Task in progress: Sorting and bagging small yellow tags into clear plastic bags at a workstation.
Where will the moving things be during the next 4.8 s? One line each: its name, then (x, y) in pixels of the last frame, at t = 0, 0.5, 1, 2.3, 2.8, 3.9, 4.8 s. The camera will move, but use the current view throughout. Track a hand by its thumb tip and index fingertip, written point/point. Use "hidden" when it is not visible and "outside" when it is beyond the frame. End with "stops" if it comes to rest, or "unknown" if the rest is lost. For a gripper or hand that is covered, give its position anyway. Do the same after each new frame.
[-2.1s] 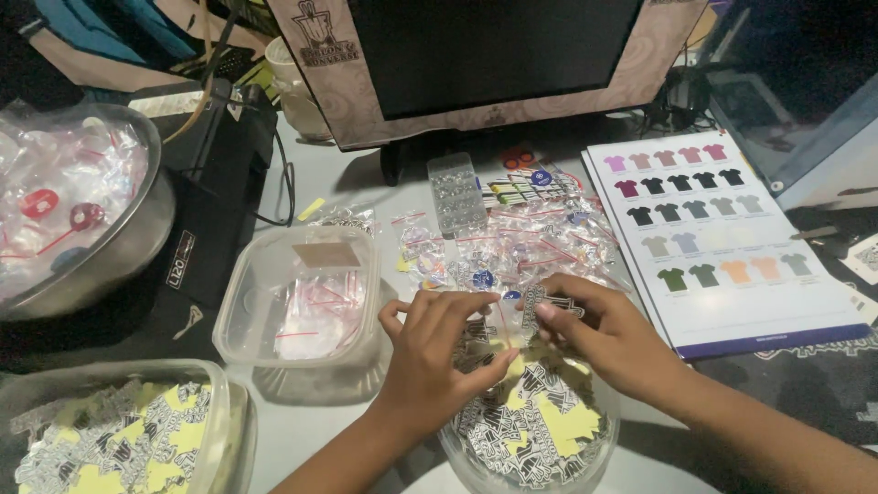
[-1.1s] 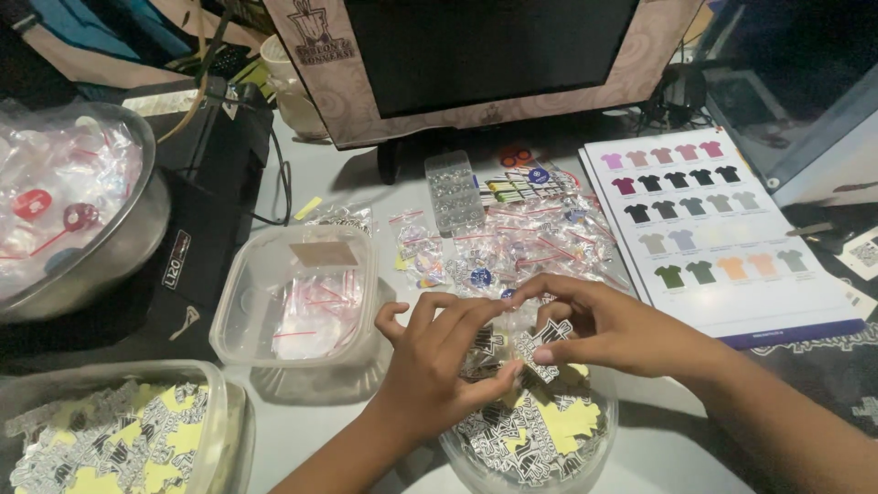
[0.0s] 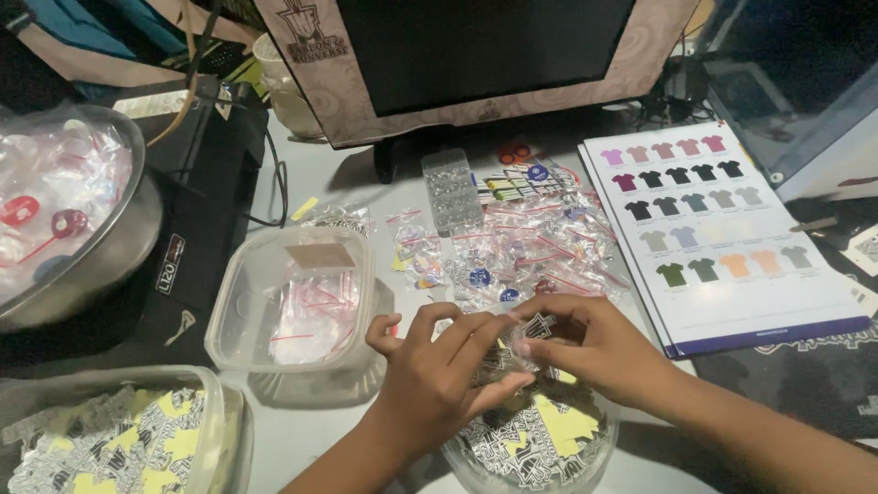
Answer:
black-and-white logo tag with yellow backing: (530, 338) (526, 334) (517, 339) (504, 344) (498, 344) (496, 330) (502, 331)
left hand: (531, 374)/(508, 320) (527, 368)/(502, 317) (531, 376)/(504, 314) (495, 346)/(494, 321) (486, 335)/(483, 327) (483, 335)/(488, 302) (486, 336)/(491, 295)
right hand: (515, 345)/(503, 328) (510, 336)/(517, 340) (512, 343)/(501, 334) (521, 343)/(531, 337) (528, 336)/(524, 331) (525, 329)/(533, 337) (525, 331)/(535, 340)

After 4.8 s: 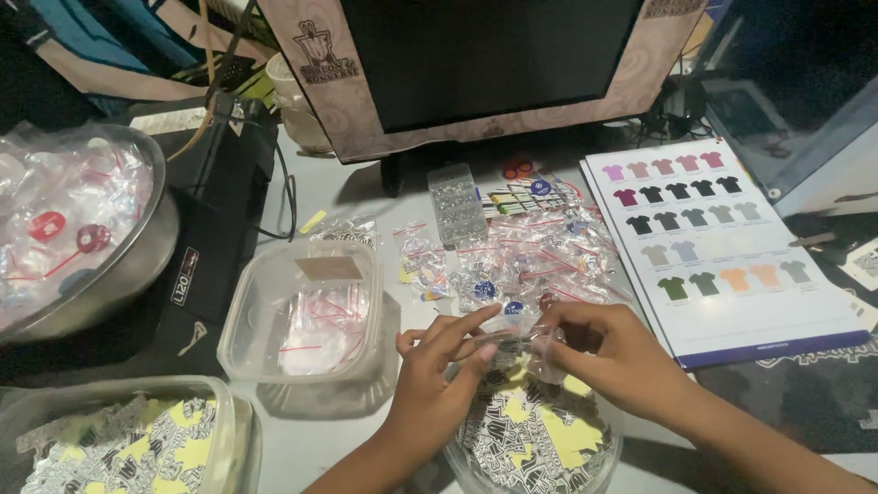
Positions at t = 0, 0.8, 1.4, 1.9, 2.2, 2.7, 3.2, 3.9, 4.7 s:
left hand: (494, 348)/(498, 308) (497, 350)/(501, 305) (504, 362)/(508, 318) (497, 355)/(501, 315) (496, 349)/(502, 312) (497, 352)/(500, 335) (495, 359)/(485, 352) (496, 360)/(488, 355) (496, 356)/(491, 347)
right hand: (532, 344)/(542, 353) (534, 340)/(531, 349) (529, 348)/(544, 362) (524, 359)/(535, 366) (531, 347)/(533, 358) (525, 369)/(526, 365) (527, 363)/(530, 364) (527, 357)/(532, 358) (529, 357)/(532, 352)

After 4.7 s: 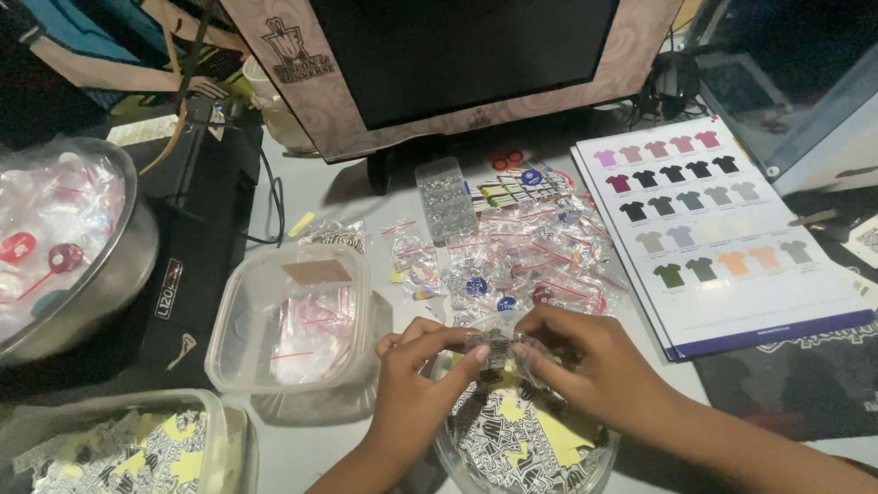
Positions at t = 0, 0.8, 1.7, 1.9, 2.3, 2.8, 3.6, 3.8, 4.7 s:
black-and-white logo tag with yellow backing: (497, 349) (503, 347) (500, 356) (497, 358) (502, 364) (498, 357) (510, 357) (506, 357) (540, 328)
small clear zip bag with red strip: (502, 351) (504, 350) (505, 359) (502, 361) (505, 365) (500, 359) (500, 366) (490, 364) (479, 347)
left hand: (485, 354)/(480, 345) (488, 357)/(481, 353) (488, 356)/(481, 356) (484, 351)/(480, 353) (490, 358)/(485, 343) (483, 353)/(480, 345) (526, 390)/(503, 333) (515, 379)/(500, 336) (505, 369)/(478, 319)
right hand: (517, 355)/(520, 349) (522, 346)/(519, 347) (520, 364)/(519, 358) (517, 357)/(516, 357) (521, 362)/(525, 360) (519, 355)/(526, 356) (513, 359)/(508, 340) (511, 368)/(502, 343) (558, 320)/(567, 320)

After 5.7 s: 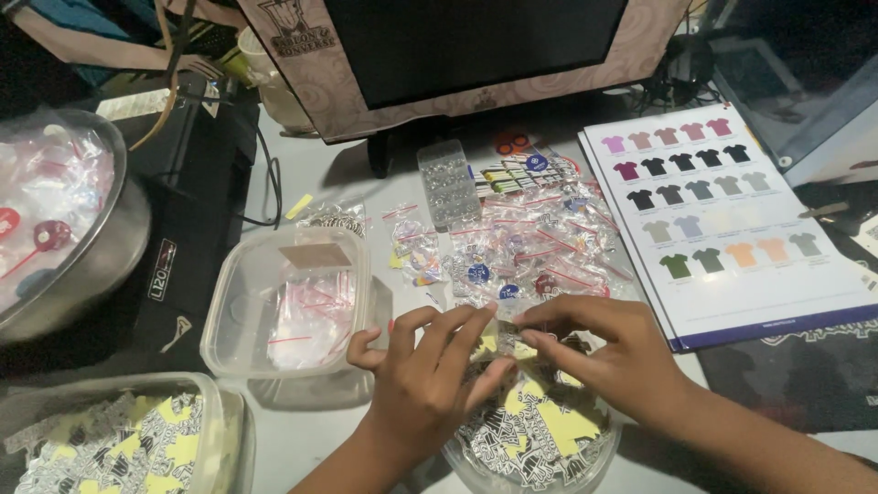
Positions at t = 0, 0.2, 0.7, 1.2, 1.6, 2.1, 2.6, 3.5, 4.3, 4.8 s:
black-and-white logo tag with yellow backing: (524, 336) (521, 337) (521, 339) (526, 344) (542, 335) (520, 354) (520, 352) (504, 346) (499, 361) (497, 339)
small clear zip bag with red strip: (494, 340) (494, 342) (499, 342) (507, 349) (499, 351) (495, 360) (499, 363) (506, 349) (502, 364) (503, 340)
left hand: (510, 350)/(488, 308) (507, 348)/(495, 313) (505, 349)/(501, 320) (512, 357)/(506, 329) (520, 369)/(484, 357) (493, 363)/(476, 375) (493, 362)/(480, 372) (486, 346)/(480, 328) (489, 350)/(486, 341) (483, 340)/(496, 323)
right hand: (526, 339)/(521, 324) (524, 341)/(520, 328) (522, 344)/(524, 334) (523, 337)/(521, 329) (521, 343)/(519, 322) (528, 364)/(522, 335) (527, 360)/(520, 347) (521, 347)/(528, 336) (515, 354)/(505, 348) (521, 339)/(542, 340)

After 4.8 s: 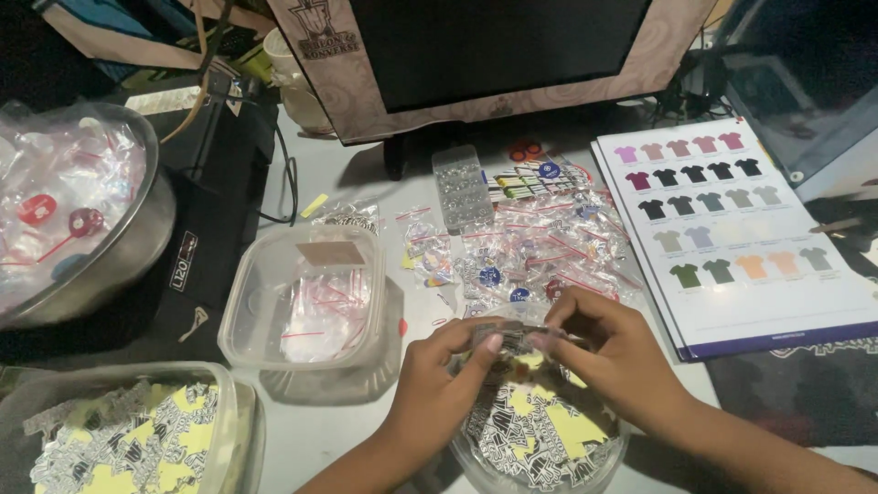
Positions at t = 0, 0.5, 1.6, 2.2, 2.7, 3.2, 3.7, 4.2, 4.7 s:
black-and-white logo tag with yellow backing: (510, 338) (516, 342) (507, 341) (512, 332) (517, 334) (521, 337) (525, 338) (525, 349) (530, 301)
small clear zip bag with red strip: (516, 339) (526, 343) (521, 346) (522, 337) (527, 339) (531, 341) (536, 342) (536, 351) (537, 303)
left hand: (497, 338)/(510, 322) (501, 350)/(516, 326) (498, 349)/(500, 307) (501, 345)/(499, 310) (500, 341)/(494, 347) (502, 345)/(497, 350) (507, 344)/(506, 348) (508, 349)/(501, 348) (487, 328)/(493, 334)
right hand: (534, 339)/(554, 341) (536, 340)/(561, 341) (534, 345)/(524, 332) (544, 336)/(550, 335) (545, 341)/(556, 343) (555, 339)/(563, 345) (549, 335)/(565, 348) (551, 348)/(556, 351) (574, 291)/(564, 291)

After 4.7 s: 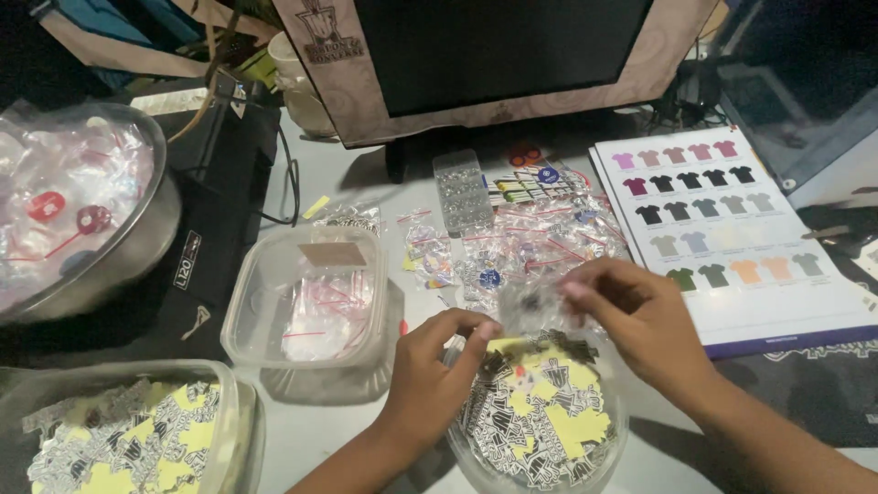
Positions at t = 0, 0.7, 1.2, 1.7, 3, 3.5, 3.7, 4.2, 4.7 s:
small clear zip bag with red strip: hidden hidden hidden hidden (351, 230) (558, 261) (548, 288) (530, 304) (520, 305)
left hand: (488, 329)/(493, 335) (460, 376)/(460, 354) (280, 412)/(299, 406) (333, 351)/(343, 342) (338, 191)/(339, 204) (537, 260)/(532, 249) (536, 285)/(533, 268) (521, 293)/(509, 284) (540, 332)/(537, 275)
right hand: (572, 294)/(563, 293) (587, 242)/(596, 212) (553, 272)/(553, 247) (571, 258)/(569, 245) (567, 264)/(566, 248) (563, 289)/(582, 256) (541, 308)/(560, 273) (542, 313)/(544, 299) (543, 320)/(543, 304)

